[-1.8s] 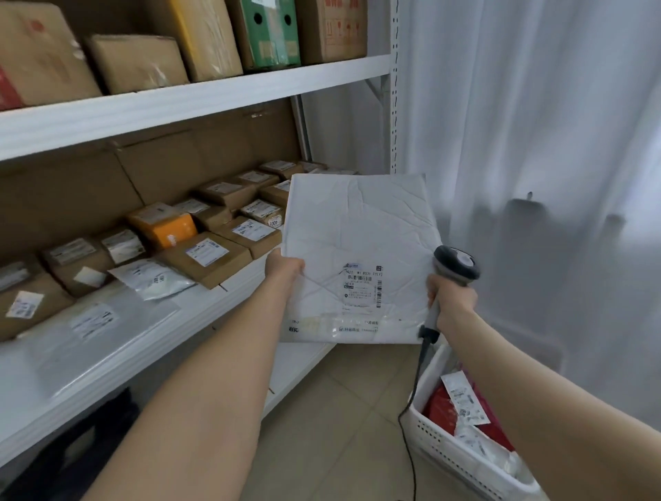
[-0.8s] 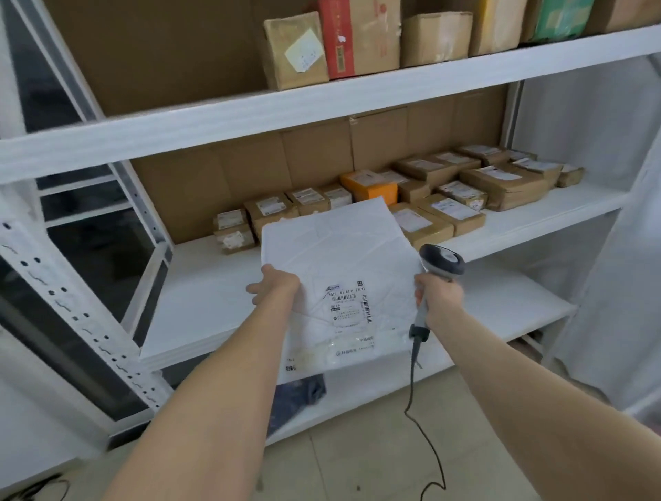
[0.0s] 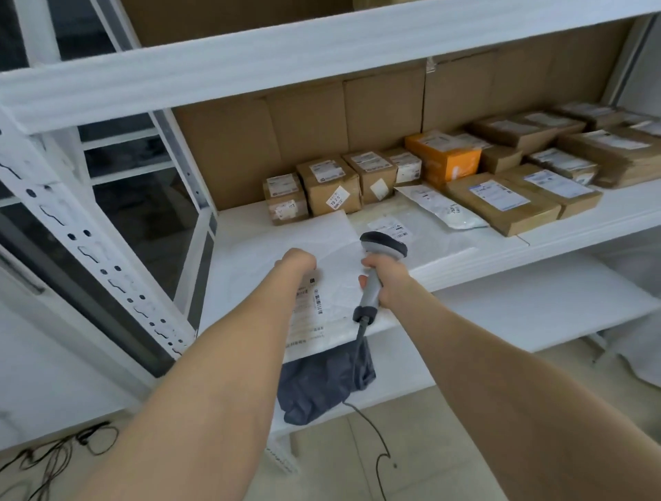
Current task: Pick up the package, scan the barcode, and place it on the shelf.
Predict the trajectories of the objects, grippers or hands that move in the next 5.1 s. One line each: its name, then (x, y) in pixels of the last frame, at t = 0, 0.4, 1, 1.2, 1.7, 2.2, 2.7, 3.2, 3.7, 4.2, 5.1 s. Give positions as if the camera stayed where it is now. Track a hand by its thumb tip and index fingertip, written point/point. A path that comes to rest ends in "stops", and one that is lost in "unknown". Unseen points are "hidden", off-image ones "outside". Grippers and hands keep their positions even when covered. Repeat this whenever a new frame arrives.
corded barcode scanner: (376, 269) (391, 265) (564, 285) outside outside outside outside outside outside outside outside
left hand: (305, 268)/(301, 269) (322, 260)/(316, 260) (457, 235)/(451, 224) (581, 263)/(572, 249) outside outside outside outside outside outside outside
right hand: (359, 267)/(365, 263) (374, 261)/(381, 257) (542, 274)/(550, 276) outside outside outside outside outside outside outside outside

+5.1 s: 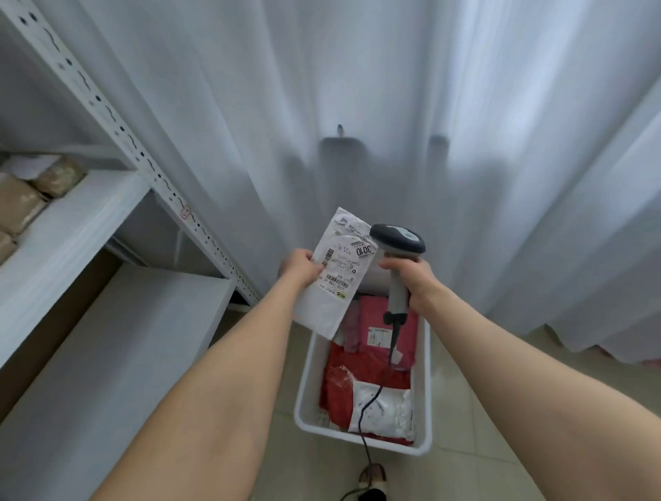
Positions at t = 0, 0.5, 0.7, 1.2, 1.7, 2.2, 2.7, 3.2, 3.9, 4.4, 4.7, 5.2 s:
corded barcode scanner: (398, 269) (425, 311) (410, 331) (362, 362) (334, 389) (331, 384) (315, 385) (300, 380) (277, 385) (238, 393) (229, 399) (157, 491)
small narrow white envelope: (336, 273) (330, 279) (317, 278) (287, 288) (272, 288) (268, 277) (253, 280) (241, 282) (223, 286) (201, 294) (178, 319) (93, 472)
left hand: (320, 267)/(322, 268) (314, 293)/(307, 288) (293, 303)/(295, 290) (246, 316)/(256, 299) (230, 321)/(235, 296) (227, 307)/(233, 286) (214, 309)/(220, 287) (200, 310)/(211, 290) (185, 314)/(196, 293) (165, 320)/(178, 295) (147, 342)/(160, 317) (67, 496)/(81, 468)
right hand: (377, 265)/(382, 257) (396, 310)/(398, 297) (381, 326)/(379, 319) (328, 357)/(331, 350) (300, 383)/(301, 375) (295, 377)/(294, 367) (281, 378)/(280, 375) (269, 379)/(272, 374) (243, 380)/(244, 377) (202, 390)/(204, 387) (191, 396)/(199, 383) (112, 492)/(130, 485)

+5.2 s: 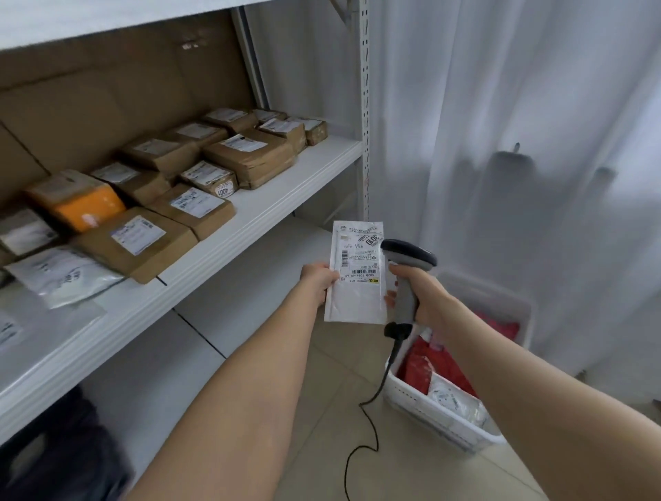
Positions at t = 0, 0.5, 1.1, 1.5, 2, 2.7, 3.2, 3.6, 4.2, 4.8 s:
corded barcode scanner: (406, 282) (360, 325) (283, 315) (254, 347) (215, 363) (162, 379) (168, 375) (192, 367) (300, 353) (452, 355)
small narrow white envelope: (356, 272) (319, 328) (226, 329) (205, 358) (176, 370) (113, 394) (121, 385) (120, 385) (120, 385) hidden
left hand: (337, 280)/(340, 273) (292, 339)/(287, 314) (215, 335)/(224, 311) (195, 373)/(196, 357) (163, 407)/(174, 382) (120, 406)/(112, 402) (138, 400)/(139, 393) (160, 381)/(158, 374) (263, 337)/(265, 326) (404, 314)/(405, 304)
right hand: (386, 272)/(389, 276) (337, 317)/(344, 310) (256, 311)/(267, 305) (236, 342)/(242, 341) (199, 363)/(205, 362) (144, 377)/(153, 378) (151, 373)/(160, 374) (177, 363)/(182, 365) (290, 339)/(292, 347) (442, 333)/(438, 341)

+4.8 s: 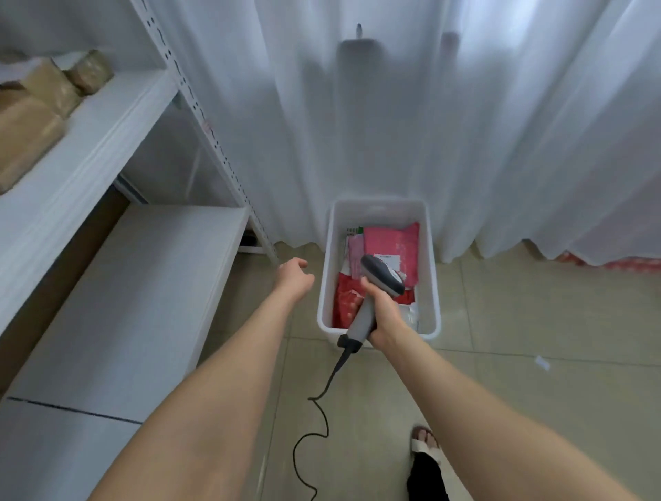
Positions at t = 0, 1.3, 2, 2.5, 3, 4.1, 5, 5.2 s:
corded barcode scanner: (372, 300) (405, 299) (413, 262) (419, 178) (460, 156) (421, 140) (413, 123) (388, 144)
puffy white plastic package: (407, 315) (386, 330) (374, 263) (376, 174) (381, 146) (343, 216) (319, 177) (293, 175)
left hand: (307, 276)/(305, 262) (384, 313)/(370, 312) (366, 257)/(363, 255) (361, 172)/(354, 168) (378, 134)/(379, 143) (315, 178)/(315, 157) (312, 177)/(293, 180) (289, 174)/(270, 178)
right hand: (354, 281)/(353, 291) (397, 289)/(397, 298) (403, 257)/(404, 259) (401, 174)/(404, 171) (433, 154)/(437, 145) (389, 134)/(393, 126) (384, 120)/(391, 113) (360, 140)/(362, 138)

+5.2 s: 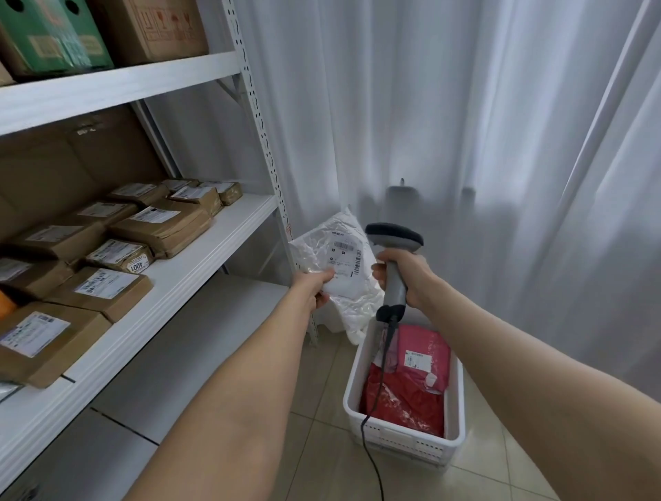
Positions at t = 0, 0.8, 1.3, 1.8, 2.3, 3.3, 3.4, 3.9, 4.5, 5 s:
corded barcode scanner: (393, 264) (382, 261) (372, 255) (347, 244) (329, 209) (67, 83) (24, 64) outside outside hidden
puffy white plastic package: (341, 272) (332, 268) (322, 264) (305, 258) (269, 216) outside outside outside hidden hidden
left hand: (337, 272)/(326, 273) (327, 267)/(320, 273) (316, 265)/(313, 271) (298, 259)/(296, 266) (251, 209)/(248, 217) outside outside outside unknown
right hand: (378, 261)/(379, 259) (367, 258)/(368, 256) (353, 252)/(354, 250) (330, 241)/(333, 240) (308, 206)/(315, 204) (21, 84)/(34, 85) outside outside outside unknown

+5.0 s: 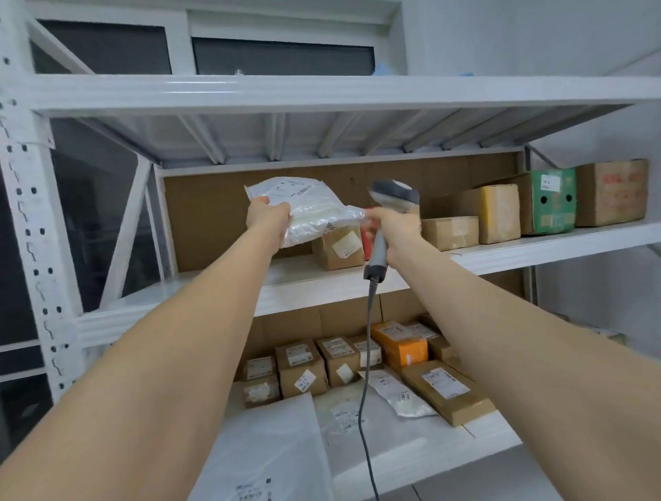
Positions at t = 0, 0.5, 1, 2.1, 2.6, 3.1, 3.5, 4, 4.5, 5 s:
corded barcode scanner: (386, 223) (364, 232) (414, 240) outside outside outside outside outside outside outside
puffy white plastic package: (305, 209) (299, 260) (280, 259) hidden hidden hidden hidden hidden hidden hidden
left hand: (284, 210)/(266, 197) (268, 257)/(273, 262) (334, 221)/(332, 211) outside outside outside outside outside outside outside
right hand: (367, 215)/(379, 217) (349, 227)/(360, 224) (392, 232)/(402, 233) outside outside outside outside outside outside outside

